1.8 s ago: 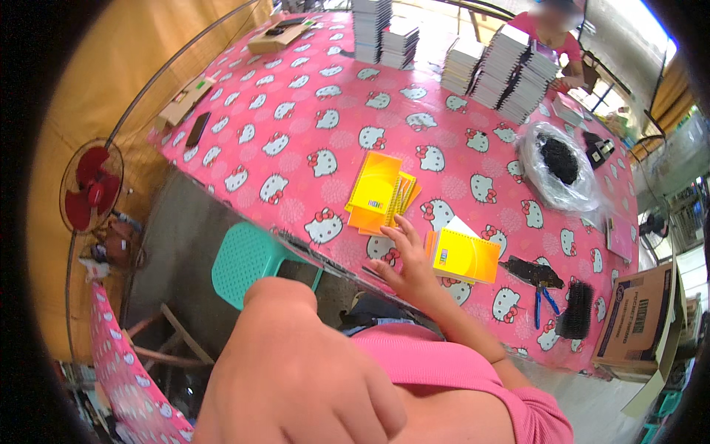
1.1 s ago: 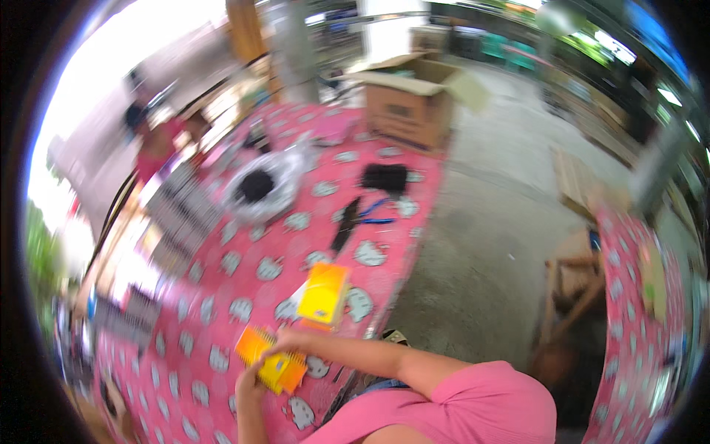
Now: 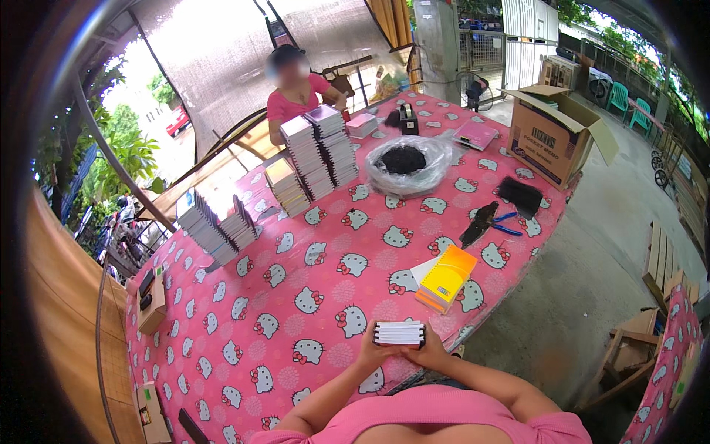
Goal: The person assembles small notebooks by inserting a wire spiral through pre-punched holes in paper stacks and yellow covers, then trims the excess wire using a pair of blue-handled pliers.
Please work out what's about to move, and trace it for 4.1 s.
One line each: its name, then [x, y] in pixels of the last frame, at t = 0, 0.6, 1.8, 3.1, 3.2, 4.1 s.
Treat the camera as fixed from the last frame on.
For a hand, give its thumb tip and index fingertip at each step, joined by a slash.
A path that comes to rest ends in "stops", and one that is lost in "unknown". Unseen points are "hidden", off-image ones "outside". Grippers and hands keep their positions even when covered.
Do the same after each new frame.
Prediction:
bunch of yellow spiral notebooks: [398, 334] [399, 334] [397, 335] [269, 185] [263, 173] [279, 164]
left hand: [406, 349]/[389, 324] [406, 350]/[396, 329] [404, 351]/[394, 329] [262, 184]/[266, 185] [260, 167]/[265, 170] [275, 159]/[269, 170]

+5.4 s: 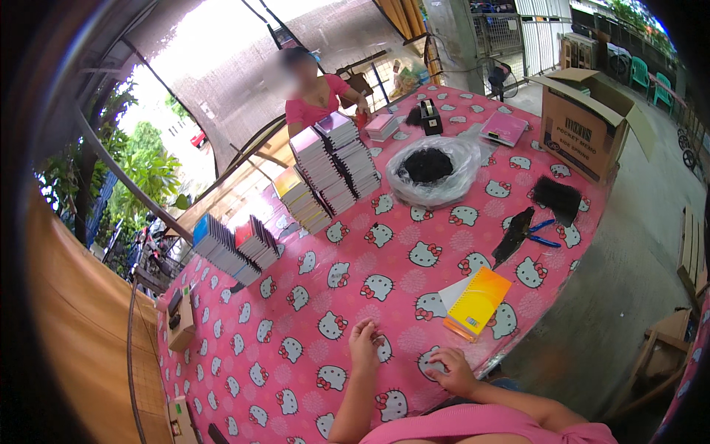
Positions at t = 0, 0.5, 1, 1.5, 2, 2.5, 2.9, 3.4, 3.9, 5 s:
black wire spiral: hidden hidden hidden hidden [539, 203] [503, 261] [505, 266] [511, 270] [510, 267] [516, 260]
left hand: [370, 322]/[368, 319] [412, 297]/[408, 292] [468, 284]/[459, 285] [466, 286]/[456, 286] [476, 279]/[469, 277] [482, 282]/[480, 278] stops
right hand: [426, 372]/[432, 360] [502, 297]/[502, 286] [543, 217]/[548, 203] [549, 208]/[549, 203] [543, 205]/[541, 197] [506, 258]/[502, 249] [501, 267]/[496, 261] [503, 277]/[498, 270] stops

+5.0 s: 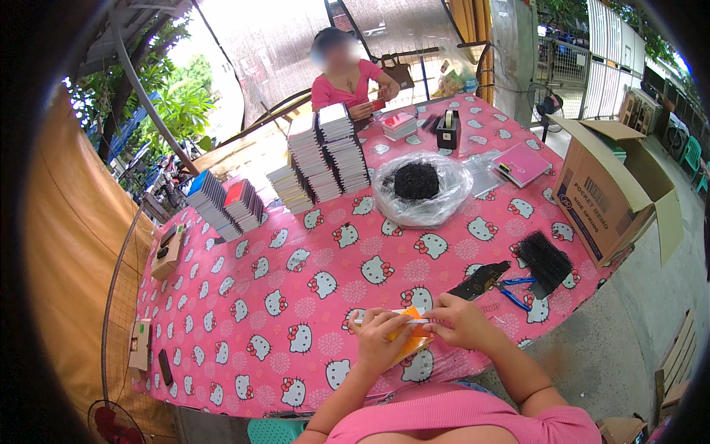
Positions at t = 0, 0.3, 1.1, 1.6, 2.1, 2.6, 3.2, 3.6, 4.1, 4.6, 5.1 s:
yellow-orange notebook: [397, 327] [397, 328] [398, 329] [398, 327] [399, 327] [398, 330] [404, 324] [394, 332] [396, 331] [393, 327] [393, 308]
black wire spiral: [449, 316] [435, 318] [426, 321] [424, 320] [418, 322] [413, 328] [406, 318] [397, 314] [391, 314] [386, 309] [404, 307]
left hand: [411, 327]/[408, 318] [413, 327]/[409, 318] [411, 329]/[409, 319] [410, 328]/[407, 317] [413, 328]/[407, 317] [413, 329]/[407, 312] [412, 328]/[404, 302] [394, 322]/[386, 305] [390, 323]/[383, 311] [386, 317]/[381, 302] [397, 323]/[387, 317]
right hand: [428, 328]/[425, 317] [428, 319]/[427, 308] [426, 324]/[427, 316] [421, 326]/[426, 315] [419, 327]/[426, 318] [426, 340]/[434, 327] [416, 340]/[425, 330] [408, 336]/[418, 323] [409, 336]/[417, 319] [399, 326]/[402, 305] [507, 299]/[513, 280]

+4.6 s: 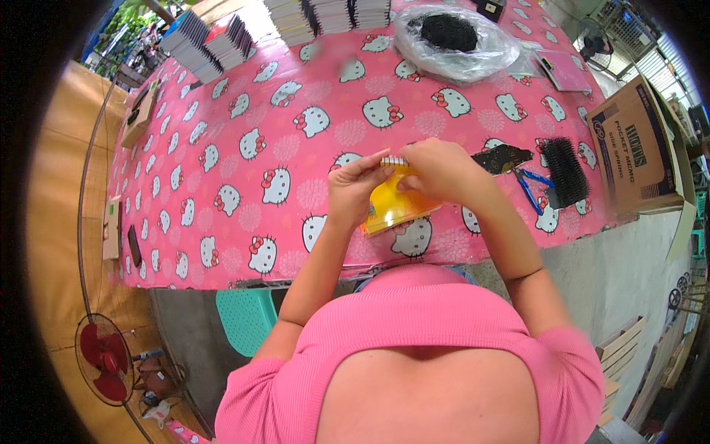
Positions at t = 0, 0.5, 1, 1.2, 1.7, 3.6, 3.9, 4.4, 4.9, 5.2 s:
yellow-orange notebook: [397, 186] [408, 160] [409, 185] [409, 185] [410, 187] [404, 190] [330, 156] [270, 191] stops
yellow-orange notebook: [399, 212] [399, 212] [399, 212] [399, 212] [399, 212] [399, 212] [399, 212] [399, 212] [399, 212] [400, 197]
blue-handled pliers: [530, 184] [519, 188] [449, 225] [445, 225] [480, 187] [496, 213] stops
black wire spiral: [395, 161] [424, 161] [425, 184] [425, 185] [427, 195] [426, 197] [315, 141] [255, 190] stops
left hand: [386, 173]/[383, 154] [403, 182]/[395, 172] [412, 204]/[405, 196] [409, 206]/[407, 197] [423, 230]/[428, 200] [408, 236]/[432, 214] [290, 160]/[296, 149] [326, 185]/[311, 174] [357, 205]/[343, 188] [371, 194]/[355, 181]
right hand: [404, 187]/[410, 162] [515, 195]/[526, 177] [441, 236]/[450, 209] [437, 235]/[441, 218] [475, 200]/[477, 181] [445, 184]/[442, 166] [420, 148]/[417, 146] [421, 139]/[417, 129] [365, 151]/[357, 148] [449, 24]/[457, 20]

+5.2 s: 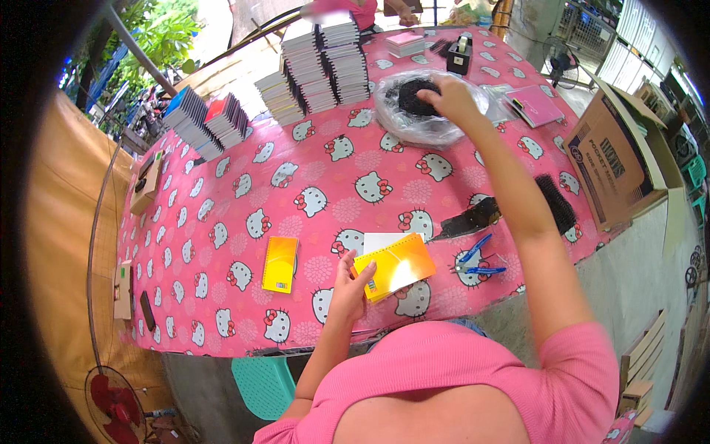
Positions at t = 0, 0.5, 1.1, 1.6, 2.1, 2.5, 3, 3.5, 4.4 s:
yellow-orange notebook: [394, 265] [401, 262] stops
black wire spiral: hidden hidden [533, 198] [442, 241] [439, 242] [437, 244] [433, 247] [425, 254] [415, 250]
left hand: [371, 262]/[357, 251] [384, 238]/[376, 216] [401, 244]/[396, 231] [406, 261]/[401, 247] [414, 263]/[404, 255] [411, 259]/[404, 250] [409, 260]/[406, 248] [412, 264]/[408, 253] [412, 259]/[407, 229]
right hand: [421, 91]/[428, 85] [532, 205]/[541, 200] [534, 201]/[540, 199] [449, 237]/[447, 227] [434, 247]/[433, 235] [434, 259]/[432, 249] [433, 255]/[435, 244] [428, 255]/[432, 247] [429, 267]/[433, 252]

